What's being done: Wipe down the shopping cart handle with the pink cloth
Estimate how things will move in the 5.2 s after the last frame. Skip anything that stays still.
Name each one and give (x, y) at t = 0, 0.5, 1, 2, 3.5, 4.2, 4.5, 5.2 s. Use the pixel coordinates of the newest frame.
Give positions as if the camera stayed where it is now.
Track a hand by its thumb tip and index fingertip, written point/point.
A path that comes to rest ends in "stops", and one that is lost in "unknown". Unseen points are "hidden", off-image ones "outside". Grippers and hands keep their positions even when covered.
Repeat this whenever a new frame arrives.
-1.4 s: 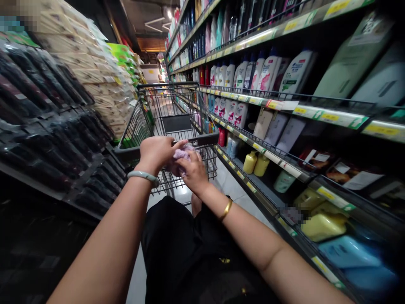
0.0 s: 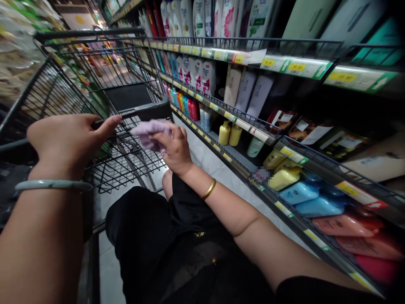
black wire shopping cart: (104, 103) (109, 104) (109, 109) (106, 109) (108, 113) (111, 115) (114, 117) (108, 118)
pink cloth: (151, 133) (162, 130) (175, 145) (147, 142) (152, 170) (144, 171) (181, 149) (168, 157)
left hand: (116, 118)/(94, 137) (119, 121)/(97, 135) (120, 122)/(97, 135) (135, 115)/(118, 132) (138, 116)/(124, 132) (116, 125)/(103, 140) (108, 127)/(95, 143) (94, 131)/(83, 149)
right hand: (162, 144)/(151, 136) (171, 139)/(162, 131) (176, 149)/(176, 140) (152, 152)/(142, 144) (156, 178)/(147, 175) (144, 182)/(135, 180) (183, 157)/(177, 154) (171, 166)/(163, 164)

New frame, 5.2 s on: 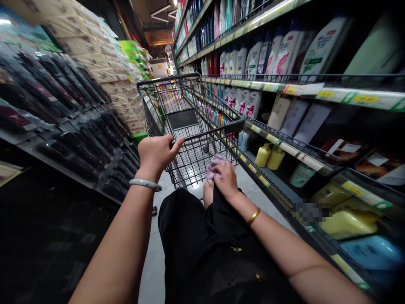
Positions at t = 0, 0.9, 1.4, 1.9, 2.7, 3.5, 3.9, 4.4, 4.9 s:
black wire shopping cart: (190, 131) (185, 128) (179, 127) (172, 129) (167, 129) (166, 123) (172, 122) stops
pink cloth: (216, 165) (215, 163) (218, 162) (205, 142) (195, 167) (176, 124) (182, 149) (180, 151) (182, 138)
left hand: (184, 139)/(169, 149) (164, 131)/(160, 135) (213, 126)/(201, 135) (191, 129)/(182, 141) (183, 127)/(176, 140) (163, 130)/(157, 146) (158, 130)/(152, 146) (166, 130)/(158, 139) (164, 138)/(155, 145)
right hand: (217, 174)/(211, 171) (215, 170)/(209, 166) (220, 164)/(220, 161) (207, 147)/(208, 139) (196, 165)/(196, 160) (176, 125)/(176, 119) (183, 149)/(185, 146) (181, 152)/(183, 148) (183, 142)/(184, 136)

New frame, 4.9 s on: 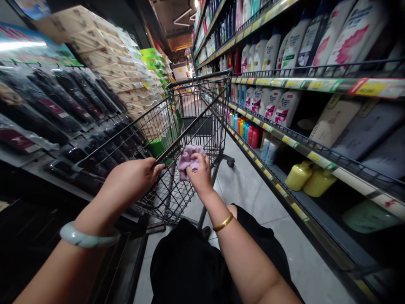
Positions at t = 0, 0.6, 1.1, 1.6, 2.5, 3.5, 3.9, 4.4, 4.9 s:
black wire shopping cart: (176, 145) (183, 146) (191, 146) (195, 146) (194, 144) (189, 149) stops
pink cloth: (189, 160) (202, 156) (209, 152) (200, 155) (196, 160) (159, 199) (180, 177) (170, 182) (178, 175)
left hand: (161, 167)/(151, 175) (152, 176)/(138, 184) (146, 176)/(132, 179) (141, 171)/(135, 173) (177, 143)/(165, 152) (167, 147)/(157, 157) stops
right hand: (190, 166)/(191, 158) (201, 162)/(202, 155) (208, 162)/(205, 153) (202, 163)/(198, 155) (199, 168)/(195, 164) (168, 202)/(157, 201) (185, 185)/(178, 183) (178, 192)/(165, 187) (187, 180)/(177, 179)

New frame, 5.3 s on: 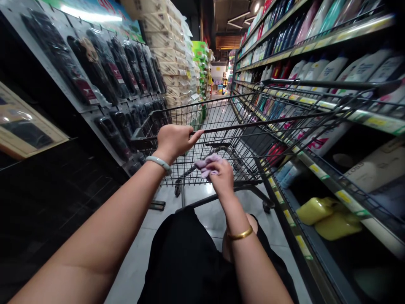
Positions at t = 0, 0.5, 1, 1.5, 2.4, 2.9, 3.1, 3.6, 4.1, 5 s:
black wire shopping cart: (225, 139) (230, 139) (237, 139) (234, 143) (231, 146) (229, 144) (229, 144) (230, 144) (224, 147) (221, 150)
pink cloth: (209, 165) (218, 156) (209, 163) (228, 146) (225, 145) (211, 162) (263, 151) (278, 136) (275, 142) (289, 155)
left hand: (203, 131)/(187, 139) (195, 130)/(181, 140) (224, 129)/(213, 129) (226, 124)/(215, 137) (216, 127)/(207, 141) (215, 126)/(207, 140) (211, 125)/(204, 140) (208, 124)/(203, 139) stops
right hand: (211, 172)/(205, 168) (219, 168)/(212, 161) (217, 169)/(210, 165) (223, 158)/(215, 152) (232, 156)/(237, 135) (217, 171)/(210, 164) (254, 155)/(253, 150) (272, 145)/(272, 135) (274, 151)/(270, 144) (294, 162)/(289, 156)

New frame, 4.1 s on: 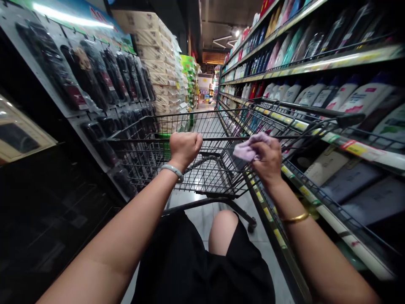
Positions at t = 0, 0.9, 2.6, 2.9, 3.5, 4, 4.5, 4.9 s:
black wire shopping cart: (212, 152) (210, 155) (204, 157) (207, 155) (199, 148) (195, 143) (201, 146) (206, 144)
pink cloth: (251, 149) (261, 159) hidden (208, 187) (188, 184) (193, 177) (201, 164) (207, 164)
left hand: (200, 135)/(196, 146) (198, 135)/(195, 148) (203, 138)/(198, 145) (207, 139)/(201, 145) (199, 136)/(191, 142) (198, 136)/(197, 138) (196, 140)/(197, 143) (195, 139)/(196, 138)
right hand: (250, 156)/(247, 150) (265, 164)/(261, 160) unknown

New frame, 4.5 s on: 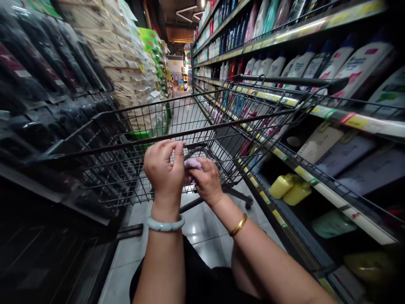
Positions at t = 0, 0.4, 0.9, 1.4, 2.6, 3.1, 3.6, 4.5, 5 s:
black wire shopping cart: (190, 148) (197, 143) (194, 145) (186, 148) (201, 139) (207, 138) (207, 138) (204, 136) (206, 143)
pink cloth: (192, 166) (199, 165) (206, 170) (214, 183) (219, 159) (219, 164) (212, 175) (235, 148) (249, 149)
left hand: (181, 140)/(184, 143) (179, 138)/(181, 136) (196, 139)/(193, 129) (194, 140)/(192, 129) (171, 121)/(167, 129) (249, 107)/(227, 123) (232, 106)/(215, 124) (212, 110)/(202, 127) (212, 116)/(200, 136)
right hand: (189, 177)/(184, 176) (203, 172)/(196, 170) (211, 174)/(205, 173) (221, 179)/(216, 178) (219, 165)/(215, 165) (219, 169)/(217, 168) (216, 174)/(213, 174) (234, 153)/(228, 150) (253, 149)/(243, 146)

